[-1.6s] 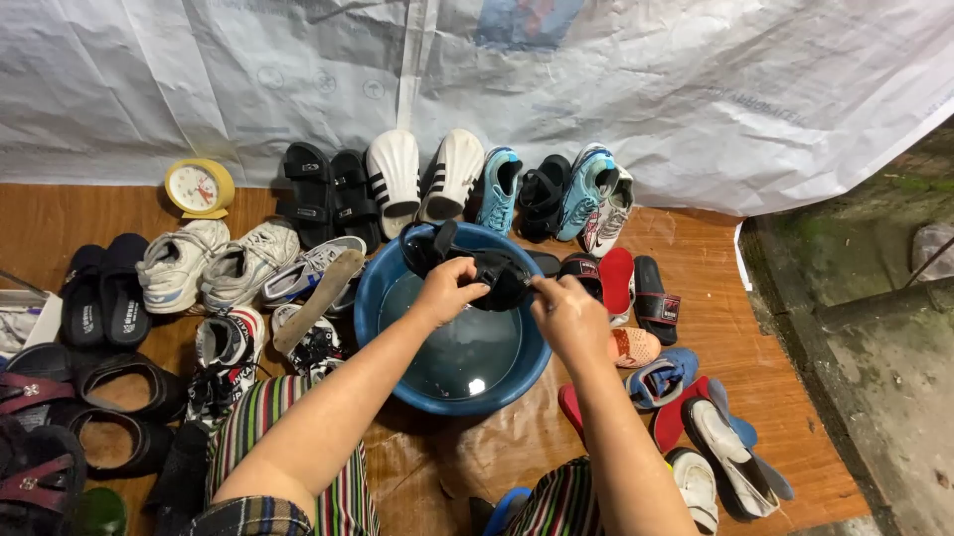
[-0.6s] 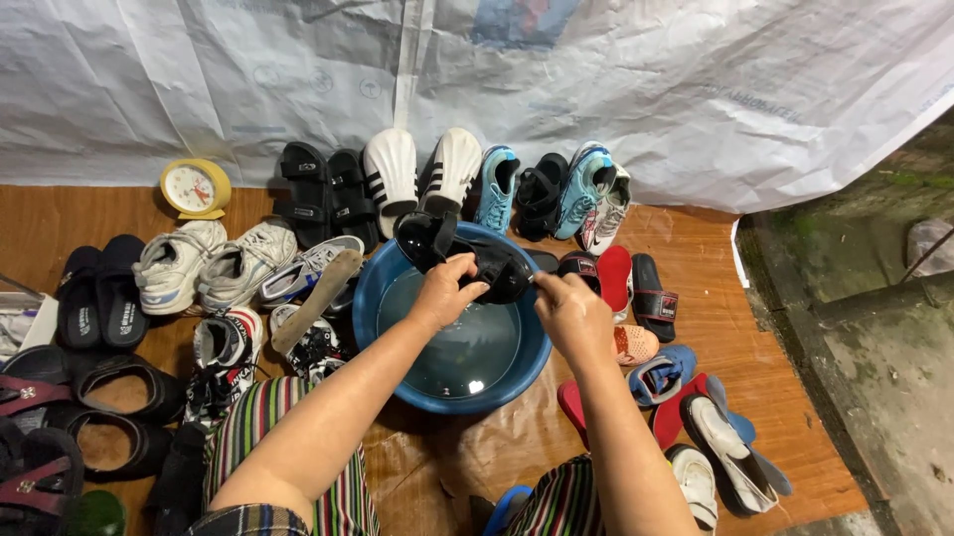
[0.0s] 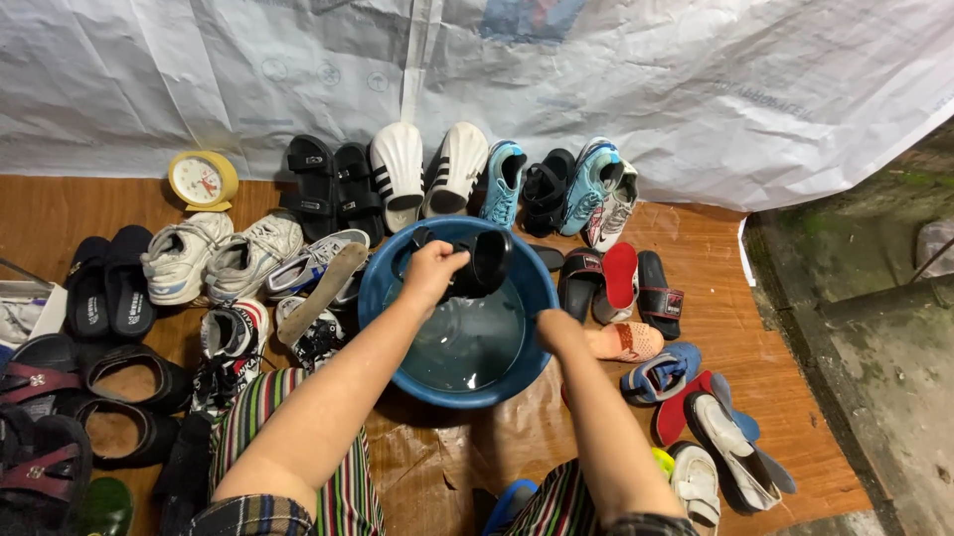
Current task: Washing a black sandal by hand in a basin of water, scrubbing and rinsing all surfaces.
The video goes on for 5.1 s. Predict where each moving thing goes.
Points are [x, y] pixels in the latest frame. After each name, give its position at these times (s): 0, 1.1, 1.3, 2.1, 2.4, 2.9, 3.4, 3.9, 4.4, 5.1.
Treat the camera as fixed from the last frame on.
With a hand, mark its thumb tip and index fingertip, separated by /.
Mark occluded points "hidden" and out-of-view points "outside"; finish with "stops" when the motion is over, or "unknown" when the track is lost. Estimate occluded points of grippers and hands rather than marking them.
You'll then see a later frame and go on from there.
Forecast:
dark toothbrush: hidden [515, 268] [517, 277] [532, 272] [533, 279] [535, 282] [522, 281] [526, 276] [534, 271] [534, 269]
left hand: [471, 256]/[457, 252] [459, 217]/[463, 247] [456, 212]/[462, 243] [478, 275]/[468, 266] [475, 267]/[465, 259] [477, 271]/[468, 264] [486, 286]/[474, 278] [485, 287]/[473, 277] [486, 281]/[472, 271] [463, 261]/[454, 255]
right hand: [547, 329]/[539, 328] [551, 288]/[539, 272] [552, 295]/[542, 282] [559, 287]/[550, 282] [565, 298]/[554, 285] [561, 301]/[551, 289] [544, 294]/[537, 289] [546, 288]/[539, 286] [555, 291]/[548, 281] [558, 294]/[548, 276]

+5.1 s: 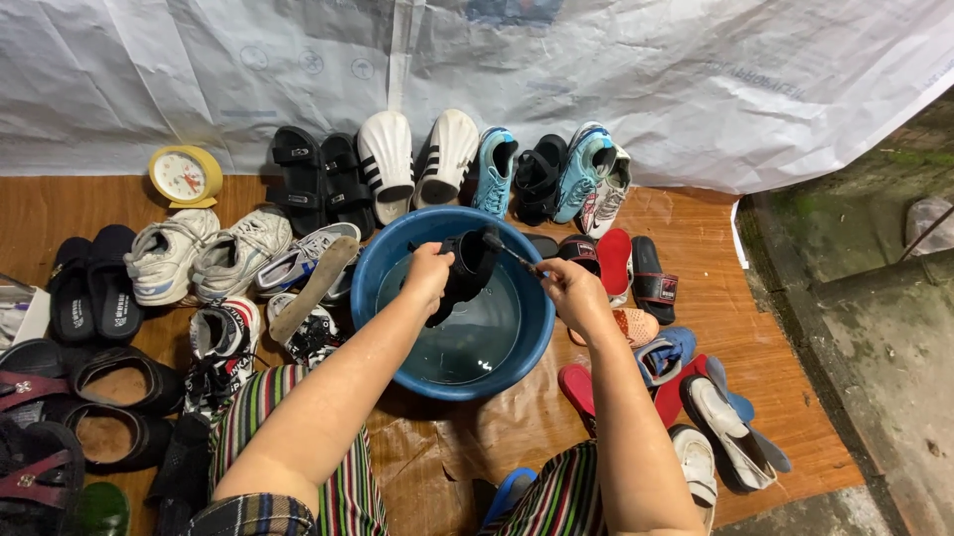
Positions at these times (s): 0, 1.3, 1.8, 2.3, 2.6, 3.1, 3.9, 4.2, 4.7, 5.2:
black strapped sandal: [462, 274] [455, 269] [453, 257] [453, 245] [457, 246] [458, 236] [459, 254] [458, 257] [461, 245] [456, 228]
dark toothbrush: [523, 261] [497, 280] [490, 281] [511, 303] [495, 270] [492, 272] [480, 256] [481, 255] [495, 257] [489, 268]
left hand: [451, 255]/[442, 249] [434, 239]/[425, 237] [433, 231]/[426, 232] [437, 223]/[431, 225] [437, 234]/[439, 230] [435, 235]/[438, 227] [442, 248]/[447, 227] [443, 252]/[447, 231] [440, 242]/[443, 223] [425, 216]/[431, 210]
right hand: [547, 285]/[538, 268] [523, 295]/[509, 281] [514, 289]/[504, 281] [528, 303]/[520, 303] [499, 297]/[497, 279] [494, 298]/[493, 286] [484, 289]/[483, 274] [485, 287]/[482, 276] [499, 287]/[497, 280] [490, 296]/[489, 288]

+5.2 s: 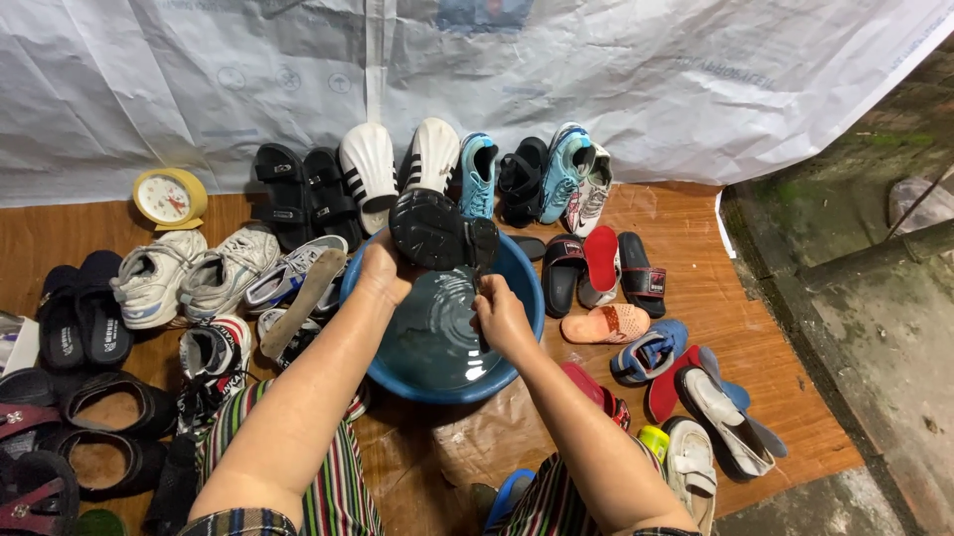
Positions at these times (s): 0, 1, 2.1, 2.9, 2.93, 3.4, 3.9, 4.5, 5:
black strapped sandal: [441, 234] [430, 224] [434, 231] [420, 221] [420, 220] [438, 243] [443, 298] [471, 267] [457, 231]
dark toothbrush: [475, 271] [462, 275] [511, 253] [492, 268] [486, 269] [503, 251] [475, 253] [495, 261] [473, 261]
left hand: [409, 224]/[415, 217] [398, 222]/[406, 217] [402, 227]/[409, 218] [406, 232]/[413, 214] [406, 231]/[414, 213] [419, 257]/[441, 234] [433, 282]/[461, 273] [446, 265]/[437, 261] [416, 243]/[404, 222]
right hand: [478, 299]/[477, 291] [461, 305]/[462, 289] [512, 285]/[512, 278] [492, 297]/[492, 288] [490, 298]/[489, 289] [512, 284]/[511, 274] [459, 295]/[466, 288] [475, 279]/[480, 275] [484, 297]/[483, 275]

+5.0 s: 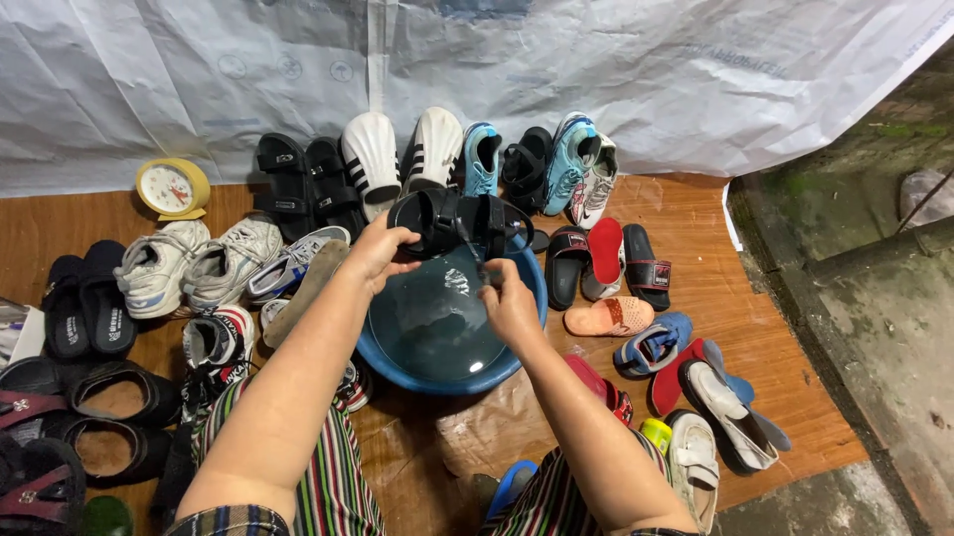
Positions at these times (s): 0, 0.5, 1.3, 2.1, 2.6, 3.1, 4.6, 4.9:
black strapped sandal: [459, 223] [456, 223] [460, 233] [405, 226] [401, 225] [412, 225] [433, 254] [438, 249]
dark toothbrush: [475, 253] [469, 264] [472, 265] [482, 288] [488, 301] [501, 269] [485, 264] [505, 264]
left hand: [418, 235]/[406, 214] [418, 239]/[404, 211] [425, 246]/[415, 216] [364, 212]/[351, 207] [352, 194]/[350, 205] [354, 195]/[354, 206] [388, 212]/[387, 218] [385, 209]/[385, 214]
right hand: [486, 290]/[486, 267] [474, 288]/[475, 279] [471, 283]/[476, 274] [526, 328]/[526, 330] [510, 314]/[498, 305] [515, 293]/[505, 270] [496, 278]/[486, 264] [512, 277]/[504, 260]

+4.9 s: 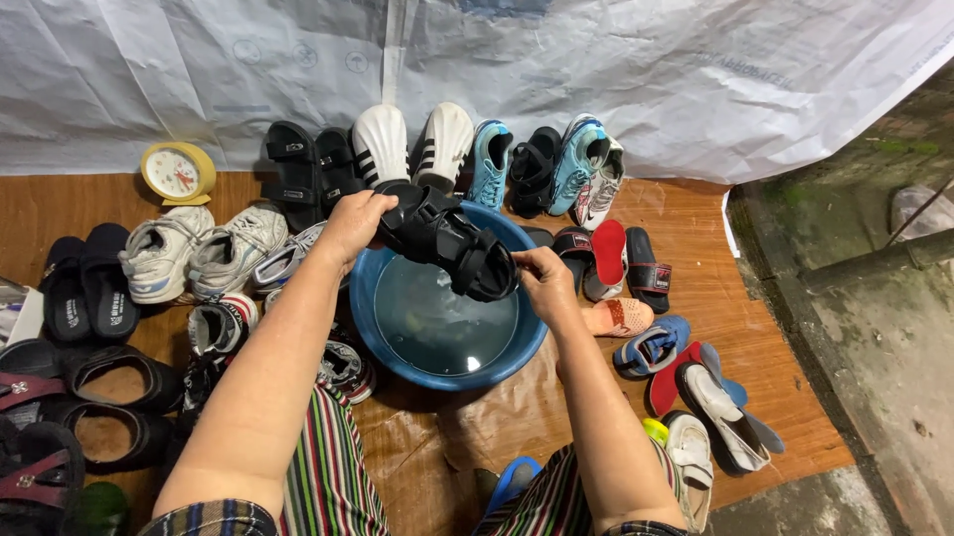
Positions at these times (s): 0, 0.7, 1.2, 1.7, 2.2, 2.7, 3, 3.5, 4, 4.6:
black strapped sandal: [446, 241] [431, 219] [422, 207] [434, 222] [427, 211] [420, 211] [446, 211] [452, 214] [428, 203] [422, 209]
dark toothbrush: [511, 259] [514, 263] [519, 261] [496, 273] [509, 261] [534, 247] [476, 261] [487, 265] [487, 337] [489, 250]
left hand: [395, 199]/[394, 204] [375, 185]/[373, 194] [358, 177]/[359, 182] [385, 186]/[383, 189] [364, 181]/[366, 186] [375, 199]/[364, 200] [403, 211]/[397, 219] [412, 216]/[403, 221] [390, 203]/[379, 211] [389, 203]/[379, 213]
right hand: [518, 272]/[511, 255] [524, 280]/[520, 265] [536, 283]/[532, 268] [508, 287]/[504, 274] [533, 281]/[528, 266] [539, 278]/[538, 263] [483, 288]/[482, 275] [490, 294]/[489, 269] [506, 336]/[504, 338] [510, 283]/[500, 266]

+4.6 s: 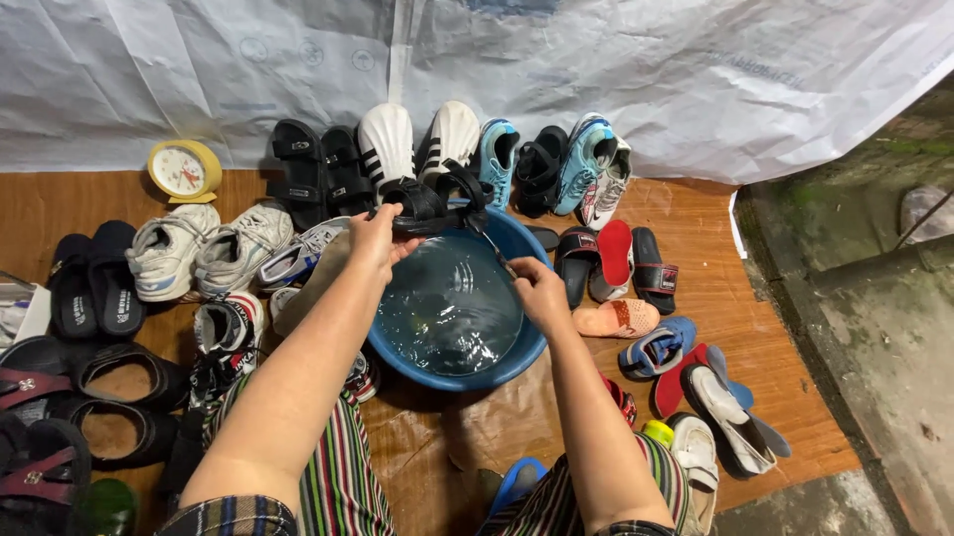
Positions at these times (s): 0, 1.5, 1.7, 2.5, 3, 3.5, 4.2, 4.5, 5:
black strapped sandal: [429, 208] [466, 210] [461, 210] [447, 217] [444, 246] [439, 254] [440, 275] [445, 295] [439, 298]
dark toothbrush: [496, 250] [526, 253] [516, 256] [530, 244] [516, 246] [501, 257] [518, 245] [483, 261] [493, 258]
left hand: [396, 203]/[387, 213] [419, 221]/[411, 231] [414, 218]/[409, 221] [388, 211]/[388, 190] [402, 232]/[411, 205] [406, 233]/[411, 212] [416, 249]/[418, 237] [430, 267]/[437, 251] [434, 274]/[444, 259]
right hand: [517, 284]/[507, 267] [526, 281]/[527, 264] [519, 283]/[520, 263] [544, 273]/[538, 253] [542, 275]/[530, 258] [537, 276]/[522, 263] [549, 270]/[534, 254] [528, 264]/[506, 254] [534, 264]/[513, 256]

